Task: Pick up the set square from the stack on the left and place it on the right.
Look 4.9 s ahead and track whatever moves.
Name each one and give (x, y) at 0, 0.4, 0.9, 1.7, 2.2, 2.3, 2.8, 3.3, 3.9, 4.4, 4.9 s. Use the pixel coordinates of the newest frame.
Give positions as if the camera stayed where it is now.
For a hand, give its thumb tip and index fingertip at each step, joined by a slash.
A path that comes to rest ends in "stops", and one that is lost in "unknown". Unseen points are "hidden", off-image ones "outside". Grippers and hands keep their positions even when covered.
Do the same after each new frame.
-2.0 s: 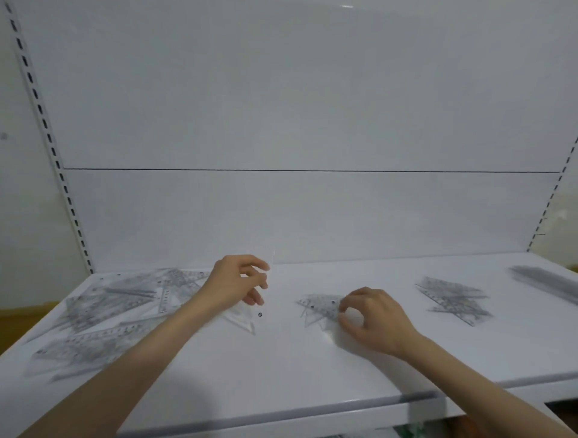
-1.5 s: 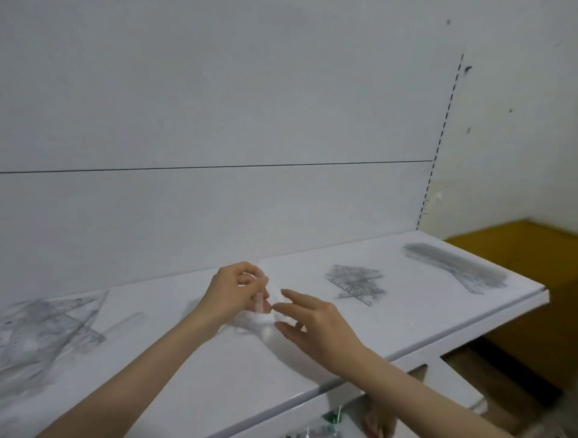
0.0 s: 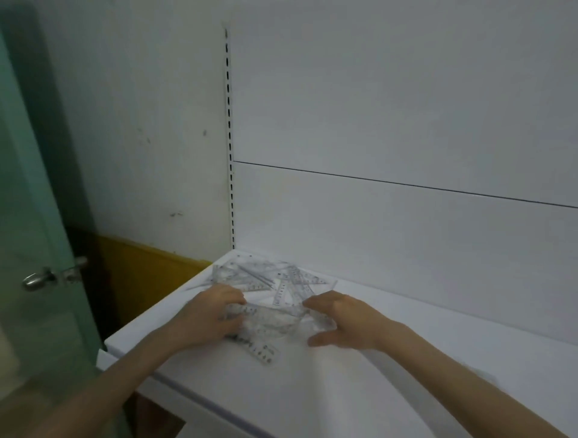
clear straight ruler: (280, 321) (271, 324) (280, 314) (425, 314) outside outside outside hidden hidden hidden hidden
clear straight ruler: (255, 320) (246, 319) (265, 312) (349, 288) outside outside outside outside outside hidden hidden
left hand: (247, 320)/(247, 303) (241, 318)/(245, 313) (258, 316)/(248, 312) (338, 314)/(354, 294) outside outside outside outside outside (458, 373)/(456, 357) (209, 333)/(215, 298)
right hand: (307, 335)/(300, 297) (280, 326)/(276, 324) (292, 310)/(292, 308) (455, 344)/(422, 313) outside outside outside outside outside outside (292, 320)/(292, 295)

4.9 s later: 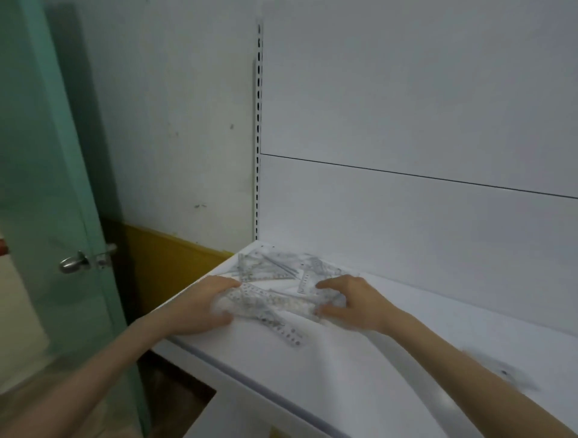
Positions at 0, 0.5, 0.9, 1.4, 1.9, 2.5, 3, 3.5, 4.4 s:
clear straight ruler: (294, 303) (270, 300) (283, 277) (292, 265) (440, 302) outside hidden hidden hidden
clear set square: (242, 303) (235, 300) (235, 301) (232, 296) (360, 329) outside outside outside hidden
clear ruler with bold numbers: (280, 328) (280, 328) (280, 328) (280, 328) (280, 328) (280, 328) (280, 328) (280, 328) (271, 317)
left hand: (237, 313)/(242, 281) (234, 313)/(238, 299) (233, 317)/(229, 313) (229, 294)/(228, 294) (353, 320)/(356, 315) outside outside (561, 436)/(574, 436) (244, 311)/(243, 299)
right hand: (316, 305)/(315, 283) (285, 297)/(288, 302) (304, 281)/(302, 288) (320, 278)/(319, 288) (485, 349)/(458, 321) unknown

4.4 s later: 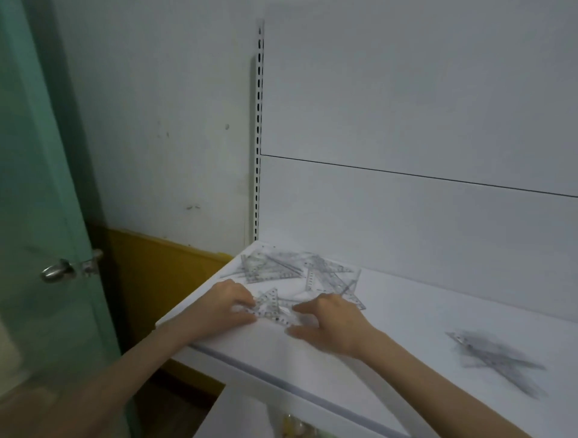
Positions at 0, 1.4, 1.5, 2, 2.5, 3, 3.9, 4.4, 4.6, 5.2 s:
clear ruler with bold numbers: (284, 319) (569, 333) outside outside hidden hidden hidden hidden hidden hidden
small set square with bold numbers: (266, 304) (463, 296) (534, 311) outside outside (508, 354) hidden hidden hidden hidden
clear set square with dot: hidden hidden hidden hidden hidden (388, 334) (263, 315) (242, 295) (286, 280) outside
clear set square: hidden hidden hidden hidden hidden (412, 326) (293, 301) (303, 288) (355, 287) outside
left hand: (262, 316)/(256, 303) (457, 319)/(451, 304) (536, 337)/(528, 319) outside outside (506, 383)/(506, 354) (267, 325)/(257, 315) (235, 287)/(235, 295) (267, 280)/(266, 285) (539, 351)/(516, 334)
right hand: (288, 327)/(302, 322) outside outside outside outside outside/(570, 368) (303, 306)/(309, 303) (325, 292)/(323, 298) (369, 301)/(364, 301) outside

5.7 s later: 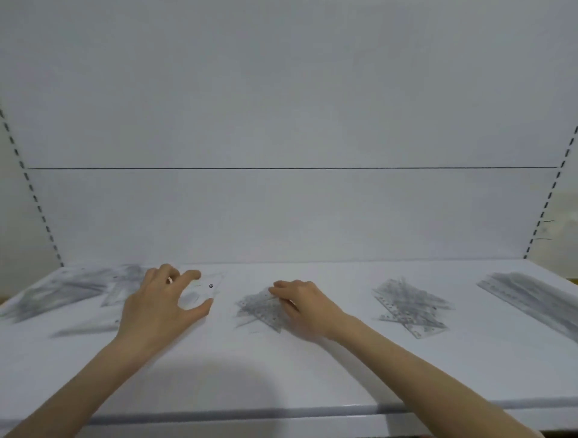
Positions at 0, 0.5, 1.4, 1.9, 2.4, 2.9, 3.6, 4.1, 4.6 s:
clear set square with dot: (202, 288) (173, 310) hidden hidden hidden hidden hidden hidden hidden
clear numbered set square: hidden (57, 334) (57, 334) outside outside (8, 299) (192, 255) (242, 286) (407, 295)
clear set square: hidden hidden (140, 297) (117, 297) (84, 306) (154, 283) (248, 302) hidden hidden
left hand: (209, 304)/(198, 281) (198, 325)/(172, 277) (61, 342)/(76, 317) (37, 347)/(36, 359) outside (74, 313)/(57, 297) (192, 276)/(193, 255) (234, 299)/(240, 281) (323, 288)/(329, 280)
right hand: (289, 297)/(286, 304) (238, 305)/(227, 274) (247, 279)/(230, 269) (104, 314)/(124, 312) (106, 302)/(103, 314) (176, 270)/(173, 274) (260, 303)/(265, 307) (267, 303)/(265, 270) (412, 312)/(403, 294)

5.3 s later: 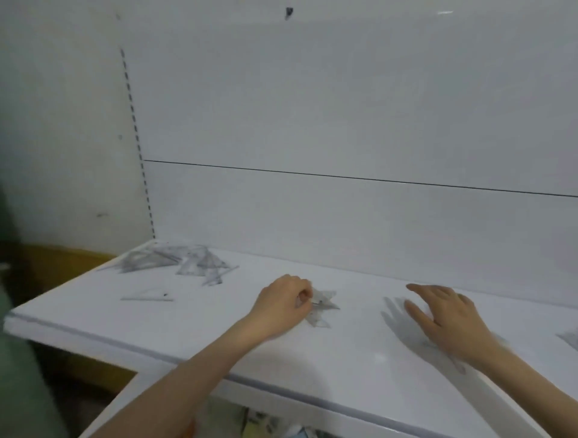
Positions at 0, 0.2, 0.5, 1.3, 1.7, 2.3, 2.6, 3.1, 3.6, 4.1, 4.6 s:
clear set square with bold numbers: (192, 265) (192, 265) (192, 265) (166, 270) (163, 270) (183, 260) (205, 260) (286, 286) hidden hidden hidden
clear set square with dot: hidden hidden hidden (142, 262) (144, 276) (147, 258) (161, 252) (204, 260) (226, 284) (337, 325) (457, 317)
left hand: (308, 296)/(311, 296) (234, 298)/(238, 298) (118, 290)/(123, 289) (140, 264)/(147, 259) (131, 282)/(152, 270) (144, 258)/(145, 249) (154, 270)/(170, 241) (196, 284)/(214, 243) (211, 304)/(237, 268) (319, 334)/(341, 310) (379, 331)/(387, 320)
right hand: (404, 300)/(406, 286) (313, 296)/(318, 286) (208, 281)/(213, 269) (168, 287)/(170, 277) (169, 268)/(167, 270) (181, 250)/(177, 253) (202, 252)/(198, 254) (288, 277)/(283, 271) (274, 296)/(263, 264) (371, 317)/(367, 317) (500, 329)/(483, 318)

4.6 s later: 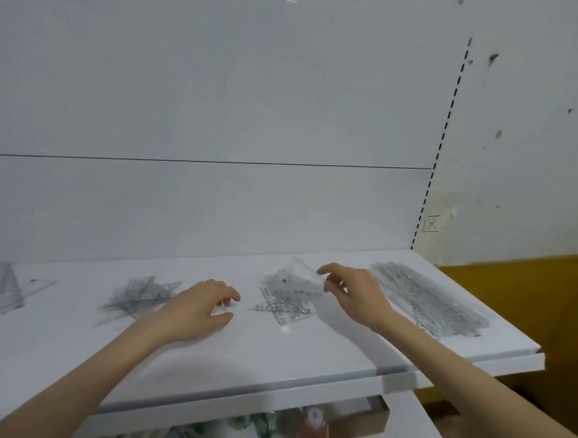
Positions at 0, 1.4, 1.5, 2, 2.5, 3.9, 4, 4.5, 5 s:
clear set square with dot: hidden outside outside outside outside (280, 275) (317, 281) (289, 288) hidden
clear set square: hidden outside outside outside outside (178, 260) (216, 264) (229, 284) (280, 296)
left hand: (234, 308)/(243, 296) outside outside outside outside (174, 263)/(156, 273) (216, 272)/(196, 277) (227, 305)/(220, 287) (263, 317)/(271, 292)
right hand: (329, 280)/(318, 274) (49, 297)/(43, 291) outside/(4, 294) outside outside (298, 295)/(285, 287) (337, 301)/(323, 294) (311, 289)/(311, 298) (303, 299)/(289, 275)

